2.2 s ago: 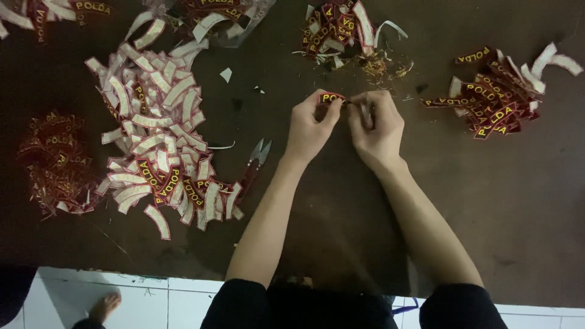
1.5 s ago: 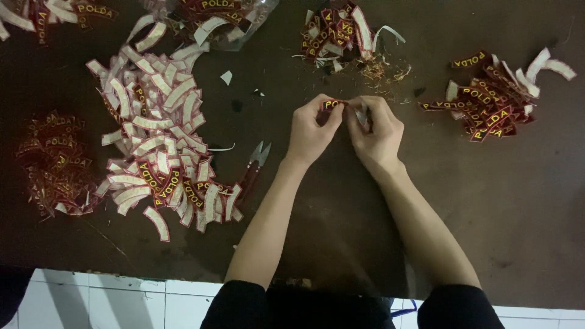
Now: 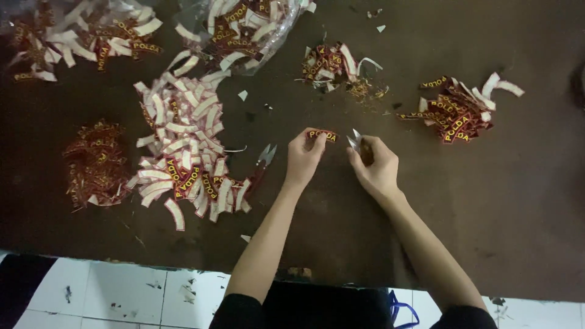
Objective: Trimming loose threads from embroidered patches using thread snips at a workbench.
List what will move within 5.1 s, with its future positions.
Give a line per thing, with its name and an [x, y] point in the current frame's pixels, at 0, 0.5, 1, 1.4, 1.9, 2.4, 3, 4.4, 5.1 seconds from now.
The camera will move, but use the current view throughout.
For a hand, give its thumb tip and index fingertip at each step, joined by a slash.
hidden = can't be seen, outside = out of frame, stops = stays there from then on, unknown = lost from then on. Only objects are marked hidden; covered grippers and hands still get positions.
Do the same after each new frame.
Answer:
metal thread snips with dark handles: [359, 146] [349, 161] [361, 164] [378, 147] [357, 159] [370, 152] [375, 145] [348, 155] [365, 150]
maroon POLDA embroidered patch: [322, 135] [327, 150] [338, 154] [334, 149] [333, 148] [342, 144] [345, 147] [332, 140] [332, 144]
left hand: [324, 136]/[327, 142] [331, 150]/[336, 151] [341, 156]/[345, 157] [337, 150]/[342, 150] [337, 150]/[341, 151] [333, 145]/[338, 146] [338, 147]/[343, 150] [332, 144]/[336, 140] [333, 144]/[333, 143]
right hand: [348, 149]/[361, 142] [339, 164]/[346, 158] [345, 158]/[347, 153] [368, 145]/[361, 153] [345, 156]/[346, 149] [355, 149]/[354, 149] [353, 147]/[358, 139] [340, 162]/[348, 153] [356, 152]/[360, 137]

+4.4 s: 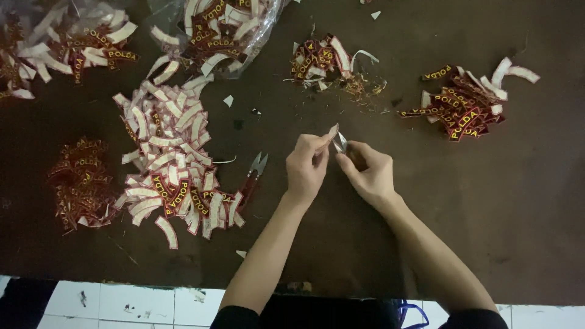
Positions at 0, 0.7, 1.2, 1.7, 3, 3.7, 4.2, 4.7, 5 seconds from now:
metal thread snips with dark handles: [347, 150] [365, 144] [376, 138] [361, 154] [377, 149] [352, 148] [350, 149] [352, 150] [364, 151]
left hand: [328, 141]/[332, 136] [329, 140]/[330, 139] [333, 141]/[336, 143] [336, 142]/[341, 136] [323, 139]/[330, 137] [318, 134]/[326, 130] [315, 135]/[325, 134] [316, 135]/[325, 135] [328, 140]/[338, 140]
right hand: [339, 158]/[347, 147] [354, 147]/[359, 130] [356, 137]/[353, 145] [348, 147]/[348, 139] [365, 141]/[368, 140] [342, 150]/[352, 142] [341, 152]/[351, 142] [342, 152]/[349, 145] [348, 148]/[351, 142]

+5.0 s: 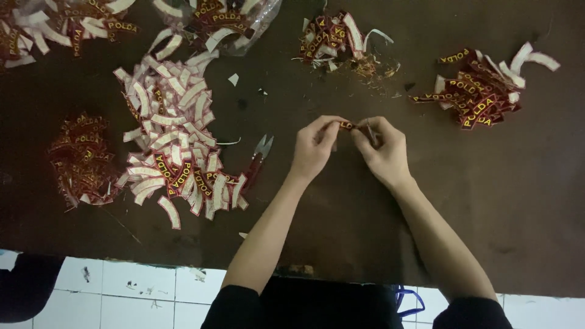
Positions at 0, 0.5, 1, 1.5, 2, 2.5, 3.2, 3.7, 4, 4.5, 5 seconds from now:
metal thread snips with dark handles: [372, 136] [372, 134] [372, 133] [372, 133] [396, 120] [375, 132] [361, 131] [359, 134] [360, 135] [357, 136] [355, 138]
maroon POLDA embroidered patch: [346, 125] [491, 106] hidden hidden hidden hidden hidden hidden hidden hidden hidden
maroon POLDA embroidered patch: hidden hidden hidden [154, 111] [353, 122] [349, 113] stops
left hand: [337, 123]/[346, 123] [335, 127]/[344, 118] [188, 132]/[180, 124] [180, 116]/[175, 118] [339, 123]/[342, 118] [334, 116]/[338, 117] [334, 116]/[341, 123] stops
right hand: [356, 133]/[359, 127] [490, 99]/[528, 83] [367, 138]/[368, 120] [366, 139]/[368, 121] [368, 124]/[369, 121] [364, 134]/[379, 116] [348, 139]/[362, 127] [350, 140]/[362, 131] [348, 140]/[361, 132] [347, 144]/[358, 132] [351, 141]/[355, 131]

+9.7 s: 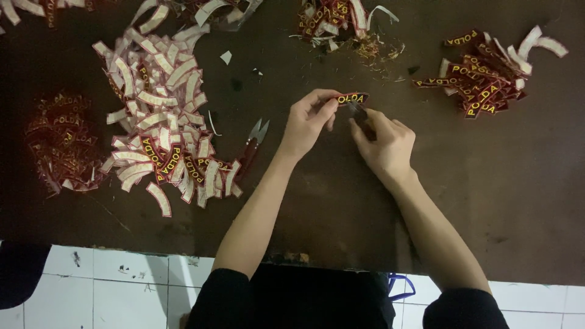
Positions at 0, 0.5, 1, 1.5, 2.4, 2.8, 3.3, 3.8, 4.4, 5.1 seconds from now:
metal thread snips with dark handles: [360, 116] [359, 118] [355, 118] [357, 117] [360, 114] [361, 116] [359, 116] [362, 112] [379, 123] [405, 109]
maroon POLDA embroidered patch: [350, 99] [347, 99] [349, 101] [349, 99] [348, 95] [348, 100] [347, 99] [346, 97] [356, 112] [345, 101]
left hand: [335, 103]/[341, 99] [338, 102]/[343, 100] [337, 103]/[342, 105] [336, 101]/[342, 103] [335, 102]/[341, 99] [337, 107]/[344, 102] [334, 105]/[343, 99] [336, 104]/[341, 101] [350, 117]/[354, 114] [337, 105]/[339, 104]
right hand: [352, 121]/[362, 114] [353, 125]/[361, 116] [346, 125]/[360, 115] [350, 124]/[360, 116] [353, 120]/[363, 115] [353, 120]/[363, 113] [348, 124]/[363, 115] [354, 123]/[365, 114] [364, 115]/[362, 112] [394, 103]/[383, 106]

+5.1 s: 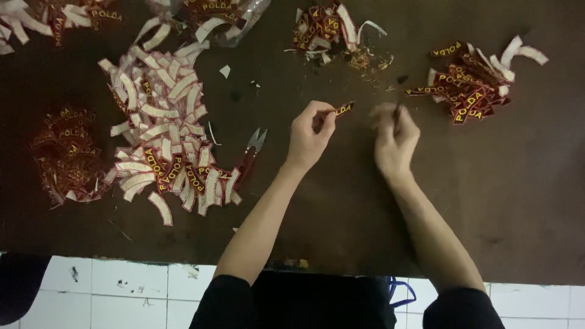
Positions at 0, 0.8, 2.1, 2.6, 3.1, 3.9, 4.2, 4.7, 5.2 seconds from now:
metal thread snips with dark handles: [396, 117] [362, 122] [357, 123] [357, 126] [370, 130] [381, 117] [388, 120] [363, 125] [388, 112]
maroon POLDA embroidered patch: [339, 111] [334, 110] [337, 111] [339, 112] [347, 119] [343, 116] [342, 113] [339, 116] [353, 120]
left hand: [331, 115]/[333, 113] [332, 110]/[337, 111] [338, 114]/[342, 115] [336, 113]/[343, 118] [343, 121]/[350, 115] [331, 107]/[341, 116] [336, 117]/[338, 112] [338, 125]/[339, 119] [342, 118]/[345, 123]
right hand: [385, 112]/[375, 114] [350, 125]/[365, 117] [347, 127]/[360, 121] [345, 128]/[357, 120] [355, 121]/[358, 114] [355, 119]/[355, 114] [366, 119]/[371, 111] [353, 127]/[360, 126] [366, 112]/[365, 112]

